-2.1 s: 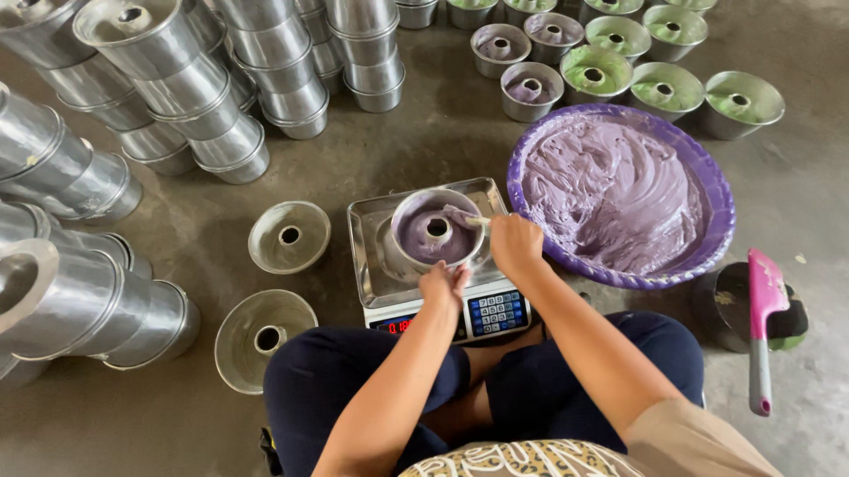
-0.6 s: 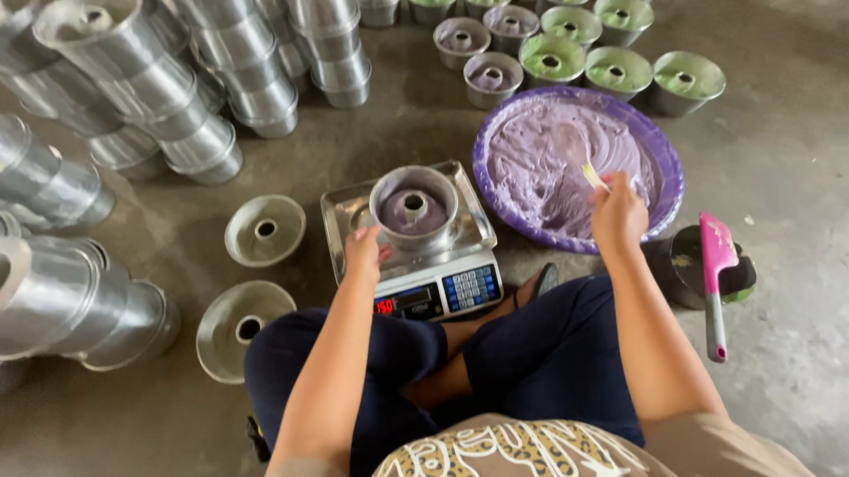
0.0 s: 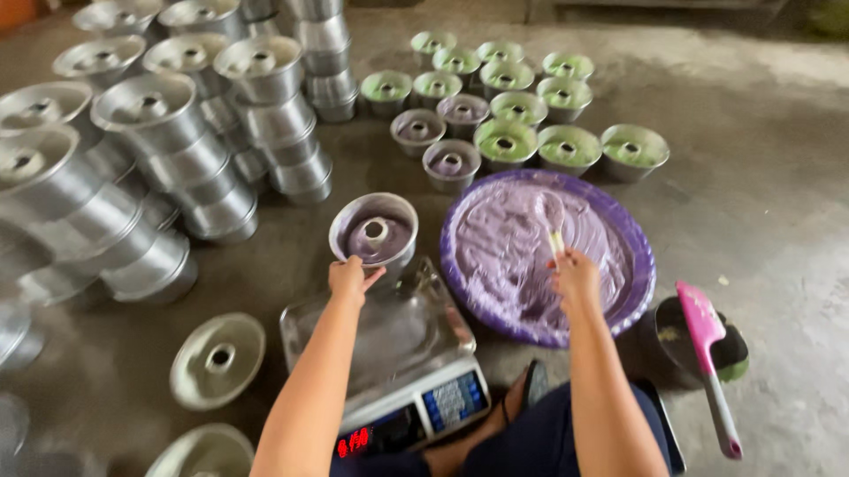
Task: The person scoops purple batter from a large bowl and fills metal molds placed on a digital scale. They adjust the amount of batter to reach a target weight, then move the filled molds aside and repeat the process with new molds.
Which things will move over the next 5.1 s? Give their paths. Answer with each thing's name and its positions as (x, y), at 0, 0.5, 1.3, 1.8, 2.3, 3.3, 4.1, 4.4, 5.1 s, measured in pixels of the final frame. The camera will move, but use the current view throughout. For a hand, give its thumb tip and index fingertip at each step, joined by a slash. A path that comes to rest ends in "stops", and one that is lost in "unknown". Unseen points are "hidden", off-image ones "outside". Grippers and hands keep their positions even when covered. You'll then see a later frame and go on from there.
white plastic spoon: (556, 236) (533, 250) (501, 244) (443, 264) (475, 273) (516, 276) (500, 282) (507, 216) (489, 248)
small metal ring mold: (374, 232) (426, 198) (408, 168) stops
small metal ring mold: (218, 360) (218, 360) (218, 360) (218, 360) (222, 352) (441, 291) (401, 291) (458, 287) (483, 292)
left hand: (359, 256)/(362, 253) (429, 210)/(420, 210) (265, 376)/(263, 362) outside (203, 379)/(192, 388) (405, 315)/(413, 318) (382, 315)/(364, 313) (426, 299)/(424, 303) (432, 299)/(442, 303)
right hand: (561, 254)/(556, 249) (537, 272)/(528, 261) (507, 266)/(500, 258) (453, 288)/(443, 277) (487, 296)/(482, 295) (548, 277)/(541, 283) (502, 281)/(502, 281) (525, 224)/(520, 214) (525, 244)/(517, 241)

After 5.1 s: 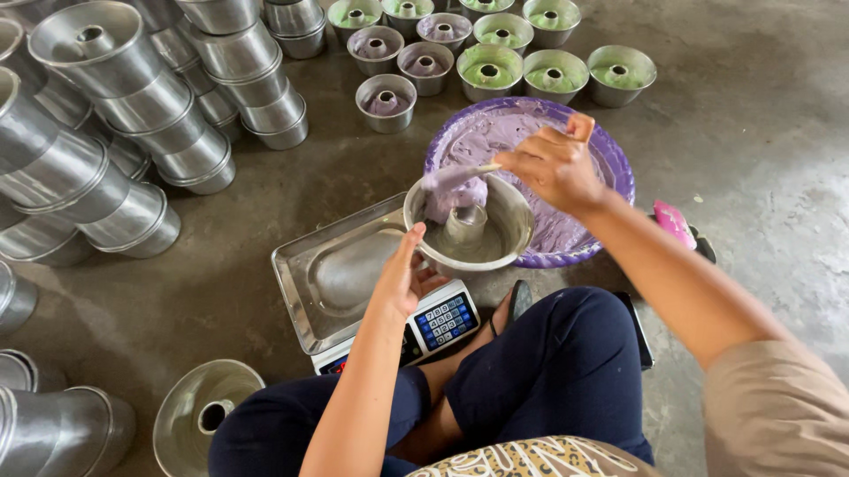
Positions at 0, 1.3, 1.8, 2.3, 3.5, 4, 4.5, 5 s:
white plastic spoon: (471, 172) (503, 157) (422, 182) (385, 202) (509, 232) (511, 222) (363, 263) (462, 214)
small metal ring mold: (467, 220) (428, 215) (409, 220) (368, 254) (369, 254) (369, 254) (375, 251) (370, 248)
left hand: (417, 229)/(428, 234) (403, 241)/(407, 243) (380, 248)/(387, 251) (361, 285)/(362, 286) (327, 289)/(322, 283) (338, 286)/(323, 280) (366, 278)/(346, 266) (350, 290)/(332, 274)
right hand: (507, 166)/(499, 163) (519, 170)/(520, 163) (446, 177)/(438, 170) (394, 208)/(384, 213) (524, 242)/(527, 244) (522, 232)/(523, 233) (390, 283)/(377, 264) (483, 233)/(478, 233)

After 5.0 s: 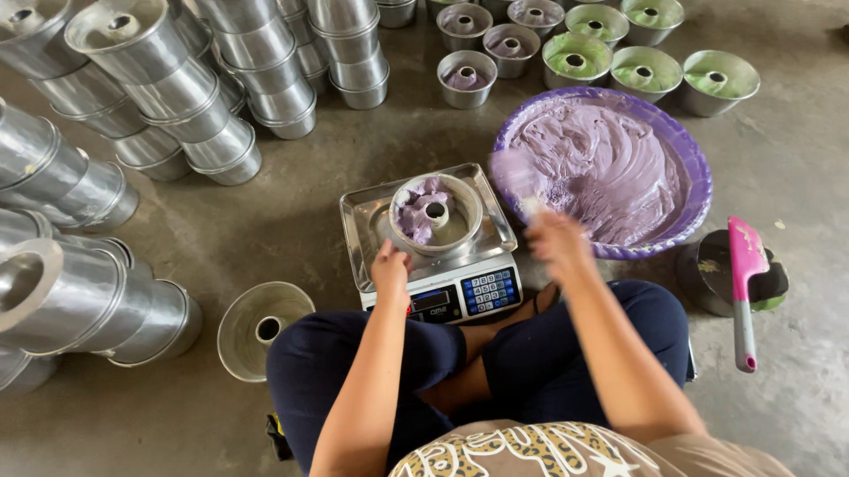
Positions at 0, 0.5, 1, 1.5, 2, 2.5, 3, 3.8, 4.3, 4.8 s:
white plastic spoon: (527, 196) (571, 216) (580, 218) (465, 198) (434, 216) (406, 216) (407, 207) (425, 189) (434, 189) (438, 191)
left hand: (404, 250)/(389, 232) (394, 242)/(380, 225) (395, 248)/(382, 229) (405, 234)/(397, 224) (419, 238)/(401, 223) (401, 214)/(407, 208) (386, 214)/(386, 206) (391, 234)/(393, 229) stops
right hand: (544, 218)/(539, 218) (585, 229)/(585, 230) (594, 224)/(590, 220) (484, 188)/(476, 192) (421, 195)/(421, 190) (402, 194)/(401, 189) (415, 200)/(409, 190) (431, 175)/(440, 172) (448, 184)/(451, 186) (452, 184)/(453, 187)

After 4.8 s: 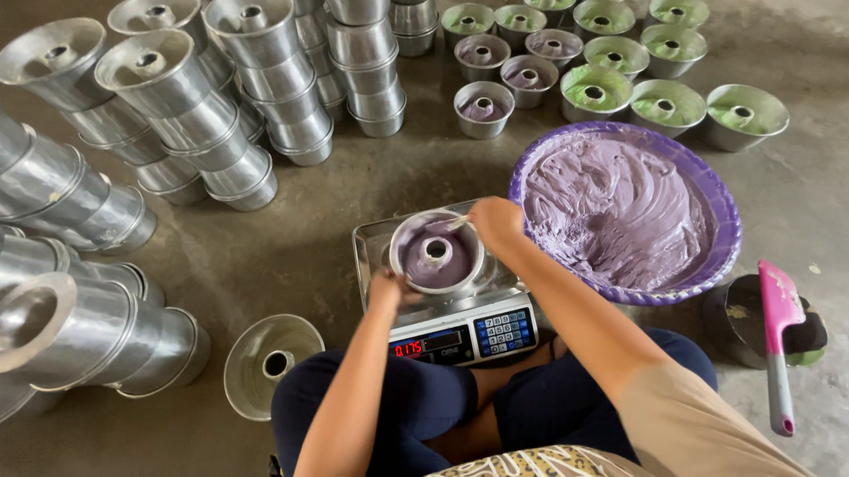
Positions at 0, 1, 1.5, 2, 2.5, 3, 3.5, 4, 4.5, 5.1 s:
white plastic spoon: (454, 224) (486, 144) (492, 99) (549, 94) (471, 153) (378, 246) (387, 242) (603, 196) (508, 223) (592, 223)
small metal ring mold: (436, 250) (440, 184) (447, 135) (544, 116) stops
large metal ring mold: (275, 366) (275, 366) (275, 366) (275, 366) (275, 366) (273, 360) (266, 276) (482, 247) (459, 252) (459, 252)
left hand: (410, 269)/(402, 265) (418, 214)/(420, 214) (432, 153)/(419, 152) (530, 135)/(501, 119) (375, 249)/(375, 238) (272, 382)/(277, 389) (269, 312)/(264, 313) (441, 267)/(445, 267) (429, 292)/(423, 292) (515, 357)/(525, 341)
right hand: (468, 218)/(469, 220) (492, 178)/(480, 177) (500, 130)/(486, 123) (553, 127)/(537, 119) (482, 185)/(468, 177) (399, 275)/(389, 272) (415, 265)/(385, 270) (623, 234)/(593, 231) (522, 250)/(506, 251) (591, 253)/(581, 253)

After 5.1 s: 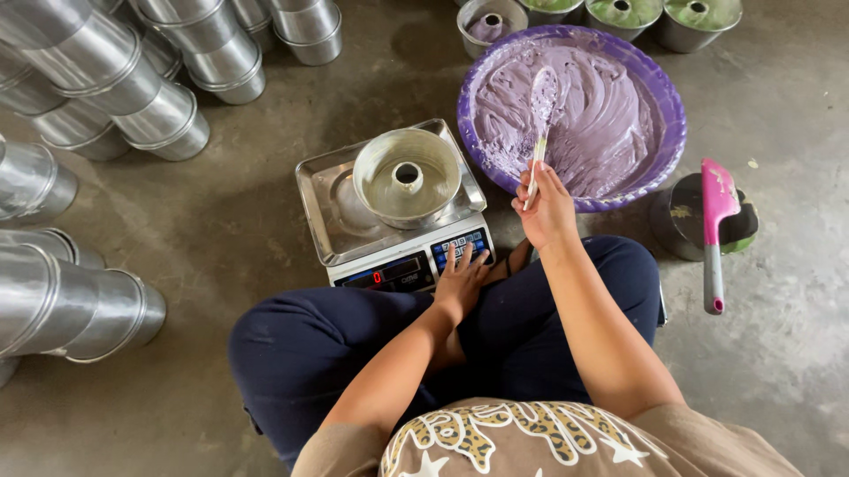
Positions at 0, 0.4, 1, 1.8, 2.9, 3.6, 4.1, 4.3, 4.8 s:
white plastic spoon: (541, 133) (563, 129) (539, 155) (528, 166) (487, 118) (572, 177) (555, 125) (517, 88) (504, 111)
large metal ring mold: (406, 176) (406, 176) (406, 176) (401, 172) (494, 166) (441, 169) (450, 163) (483, 157) (487, 155)
left hand: (477, 280)/(486, 264) (474, 284)/(481, 272) (371, 214)/(363, 220) (370, 207)/(375, 210) (443, 183)/(446, 189) (393, 204)/(404, 205) (411, 194)/(415, 198) (453, 187)/(447, 192) (447, 180)/(450, 189)
right hand: (541, 165)/(531, 167) (559, 158)/(551, 154) (570, 151)/(556, 152) (531, 164)/(531, 167) (540, 108)/(520, 107) (593, 170)/(586, 178) (560, 115)/(561, 123) (552, 91)/(552, 87) (530, 109)/(528, 99)

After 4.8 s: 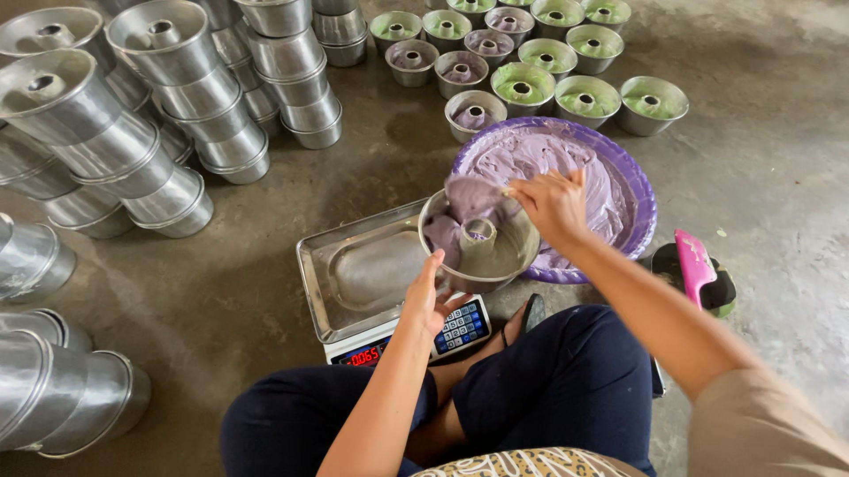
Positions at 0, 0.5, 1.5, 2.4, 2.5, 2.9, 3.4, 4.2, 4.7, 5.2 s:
white plastic spoon: (491, 195) (560, 256) (493, 185) (407, 208) (417, 198) (534, 249) (540, 253) (488, 213) (406, 247) (548, 252)
large metal ring mold: (478, 233) (464, 237) (463, 232) (382, 256) stops
left hand: (440, 255)/(444, 262) (432, 277)/(432, 273) (441, 265)/(438, 262) (374, 282)/(373, 284) (378, 285)/(374, 284) (315, 306)/(309, 296) (324, 304)/(319, 297) (326, 305)/(321, 298) (321, 306)/(317, 299) (331, 299)/(326, 291)
right hand: (514, 194)/(512, 185) (576, 244)/(578, 246) (523, 187)/(524, 189) (414, 212)/(416, 208) (426, 202)/(418, 200) (550, 254)/(552, 252) (552, 253)/(560, 260) (499, 229)/(496, 225) (429, 256)/(424, 256) (566, 253)/(570, 257)

